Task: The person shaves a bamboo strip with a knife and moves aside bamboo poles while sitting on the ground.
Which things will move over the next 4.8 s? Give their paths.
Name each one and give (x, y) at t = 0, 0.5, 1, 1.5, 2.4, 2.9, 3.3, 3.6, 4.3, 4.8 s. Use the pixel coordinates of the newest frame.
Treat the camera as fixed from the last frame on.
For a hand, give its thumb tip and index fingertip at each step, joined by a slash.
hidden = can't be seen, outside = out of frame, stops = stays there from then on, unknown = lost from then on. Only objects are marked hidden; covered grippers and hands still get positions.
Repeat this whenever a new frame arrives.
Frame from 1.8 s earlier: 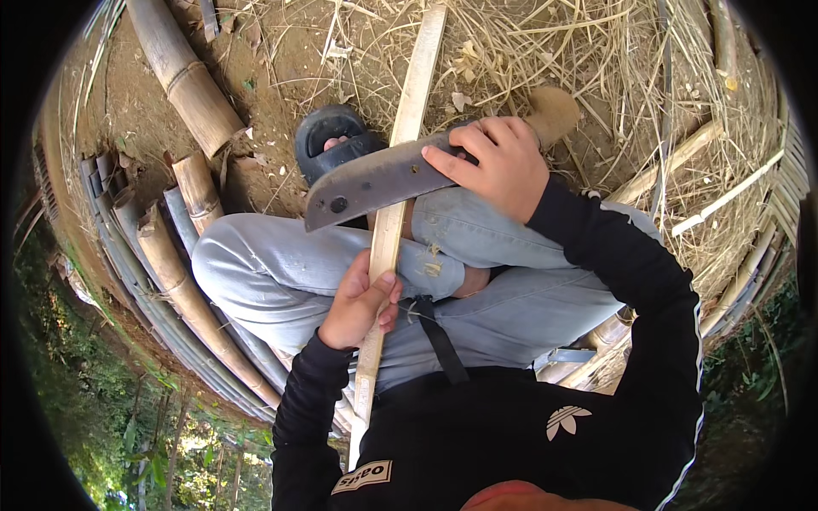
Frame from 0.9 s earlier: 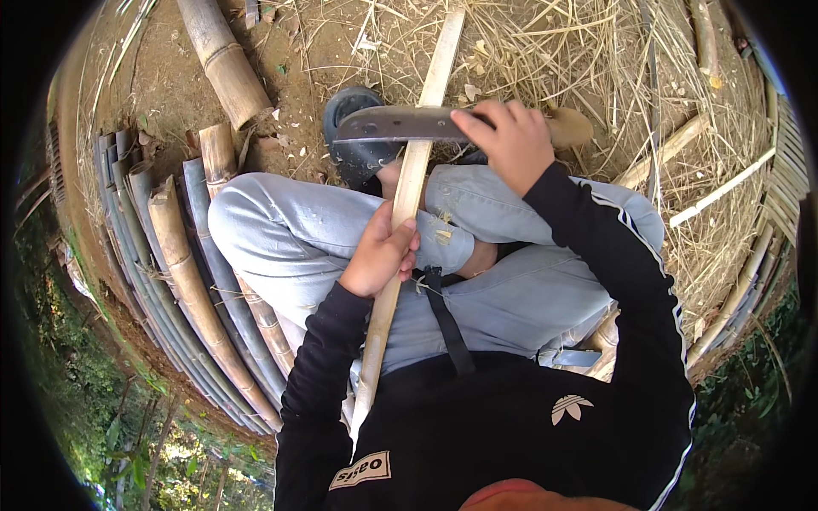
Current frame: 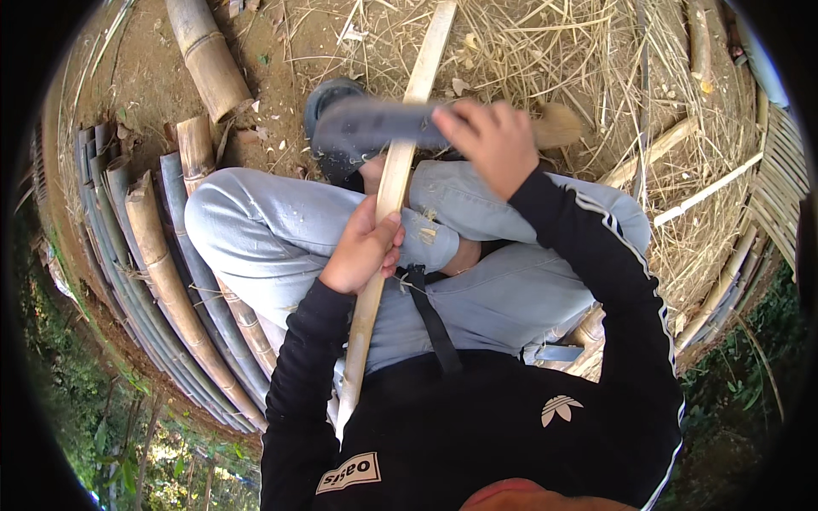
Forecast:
wooden-handled machete knife: (428, 124) (430, 122) (437, 91) (428, 126) (462, 74) (464, 74) (466, 89) (489, 62) (477, 75) (472, 71)
right hand: (472, 136)/(441, 116) (473, 140)/(441, 119) (474, 110)/(450, 89) (463, 133)/(437, 114) (479, 111)/(462, 82) (528, 103)/(530, 83) (513, 134)/(517, 112) (522, 110)/(530, 94) (516, 111)/(518, 99) (515, 106)/(518, 95)

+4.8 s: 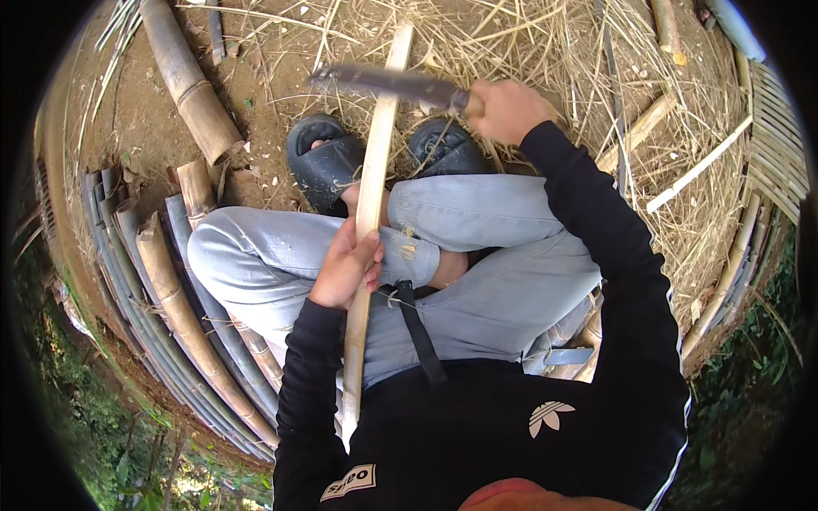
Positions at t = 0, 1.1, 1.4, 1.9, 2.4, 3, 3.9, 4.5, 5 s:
pale bamboo strip: (369, 207) (363, 230) (280, 292) (289, 297) (298, 295) (243, 346) (203, 211) (209, 175) (217, 165)
wooden-handled machete knife: (428, 89) (489, 54) (496, 54) (491, 60) (491, 65) (497, 61) (491, 83) stops
left hand: (376, 233)/(377, 226) (369, 271)/(373, 261) (296, 342)/(303, 324) (303, 331)/(306, 309) (310, 328)/(313, 305) (190, 295)/(189, 280) (218, 223)/(214, 219) (235, 214)/(230, 210) (242, 213)/(235, 205)
right hand: (479, 115)/(482, 103) (527, 94)/(535, 80) (522, 95)/(534, 78) (518, 107)/(537, 90) (512, 108)/(534, 92) (515, 103)/(535, 84) (355, 219)/(359, 199) (293, 362)/(309, 342) (305, 364)/(318, 351)

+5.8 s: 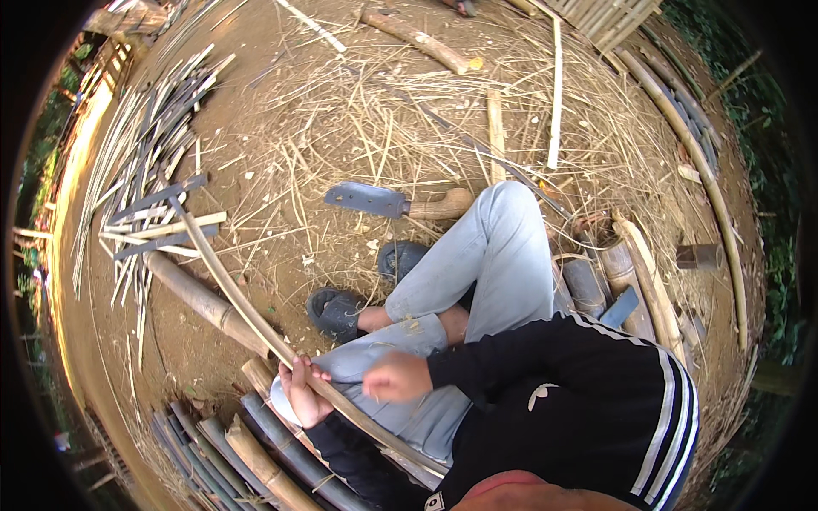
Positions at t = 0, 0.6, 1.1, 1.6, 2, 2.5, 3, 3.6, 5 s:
pale bamboo strip: (275, 342) (282, 344) (284, 346) (307, 344) (317, 340) (336, 361) (363, 354) (389, 326) (382, 337)
wooden-handled machete knife: (391, 203) (391, 203) (391, 203) (391, 203) (391, 203) (391, 203) (391, 203) (391, 205) (360, 270)
left hand: (294, 358)/(293, 358) (298, 356)/(297, 357) (297, 355)/(298, 357) (326, 371)/(329, 352) (345, 386)/(349, 365) (329, 387)/(358, 365) (354, 382)/(393, 372) (392, 338)/(401, 336) (382, 354)/(388, 351)
right hand: (370, 395)/(373, 391) (383, 429)/(396, 415) (389, 428)/(388, 420) (393, 349)/(396, 353) (411, 337)/(414, 339) (347, 352)/(344, 342) (440, 192)/(439, 170) (422, 222)/(422, 200) (396, 266)/(394, 256)

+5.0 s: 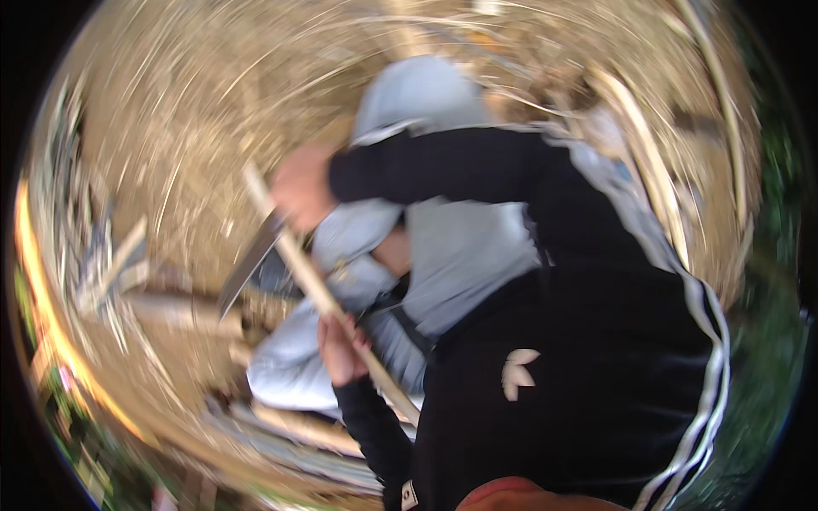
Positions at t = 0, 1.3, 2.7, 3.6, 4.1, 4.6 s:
pale bamboo strip: (322, 298) (331, 283) stops
wooden-handled machete knife: (265, 243) (280, 251) (276, 231) (261, 207) (290, 232) (262, 196)
left hand: (328, 317)/(334, 310) (337, 294)/(347, 287) (336, 292)/(346, 287) stops
right hand: (303, 218)/(298, 204) (331, 193)/(325, 176) (326, 182)/(320, 168) (313, 163)/(308, 149) (321, 173)/(313, 158) (309, 156)/(304, 143)

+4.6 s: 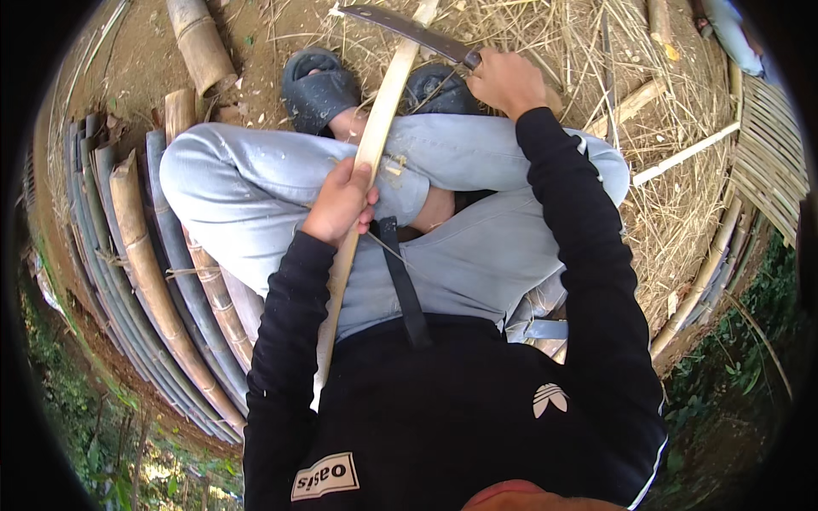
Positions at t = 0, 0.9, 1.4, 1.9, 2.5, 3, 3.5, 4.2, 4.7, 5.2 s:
pale bamboo strip: (368, 156) (371, 153) (366, 166) (367, 164) (368, 188) (155, 313) (191, 297) (271, 267) (296, 276) (305, 231)
wooden-handled machete knife: (441, 45) (456, 34) (428, 74) (463, 34) (443, 62) (475, 35) (472, 37) (377, 63) (343, 219) (328, 287)
left hand: (367, 166)/(375, 170) (369, 162)/(379, 170) (366, 176)/(373, 184) (367, 172)/(371, 182) (367, 198)/(373, 212) (112, 235)/(140, 241) unknown
right hand: (478, 75)/(484, 64) (486, 59)/(497, 54) (477, 87)/(480, 79) (497, 54)/(502, 51) (486, 82)/(491, 73) (494, 66)/(509, 62) (494, 68)/(505, 65) (418, 117)/(438, 93) (426, 252)/(433, 235) (426, 265)/(429, 249)

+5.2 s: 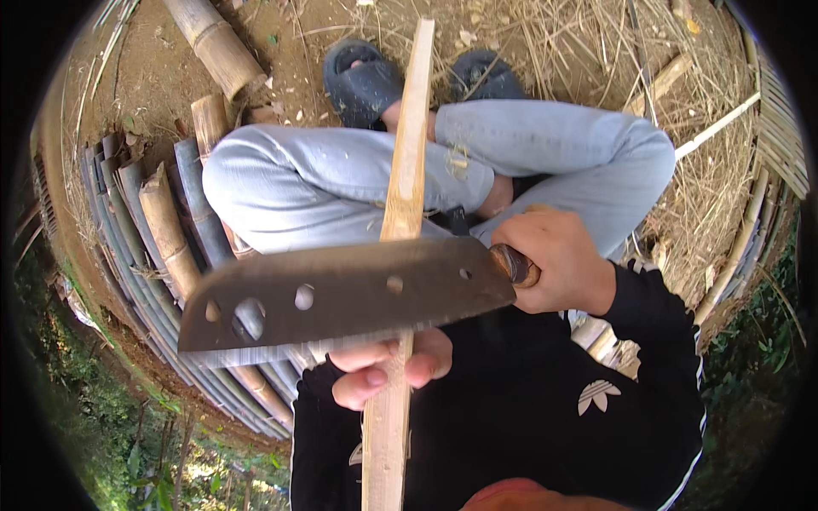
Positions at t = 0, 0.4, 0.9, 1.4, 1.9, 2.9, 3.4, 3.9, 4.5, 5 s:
pale bamboo strip: (400, 230) (399, 275) (404, 261) (408, 261) (207, 286) (229, 175) (226, 176) (196, 213) (239, 249) (255, 247)
wooden-handled machete knife: (409, 284) (420, 210) (422, 167) (447, 123) (500, 46) (512, 48) (504, 58) (515, 52) (503, 42) (507, 47)
left hand: (432, 380)/(375, 381) (433, 374)/(377, 375) (435, 370)/(381, 372) (476, 353)/(408, 360) (207, 247)/(199, 249) (195, 203)/(187, 195) (200, 204)/(185, 194) (207, 204)/(199, 176) (245, 246)/(238, 212) (253, 237)/(255, 201)
right hand: (506, 255)/(510, 238) (517, 212)/(519, 191) (500, 185)/(503, 168) (514, 151)/(518, 133) (540, 77)/(546, 60) (536, 74)/(544, 62) (527, 96)/(532, 80) (531, 86)/(549, 64) (524, 77)/(548, 61) (525, 82)/(542, 64)

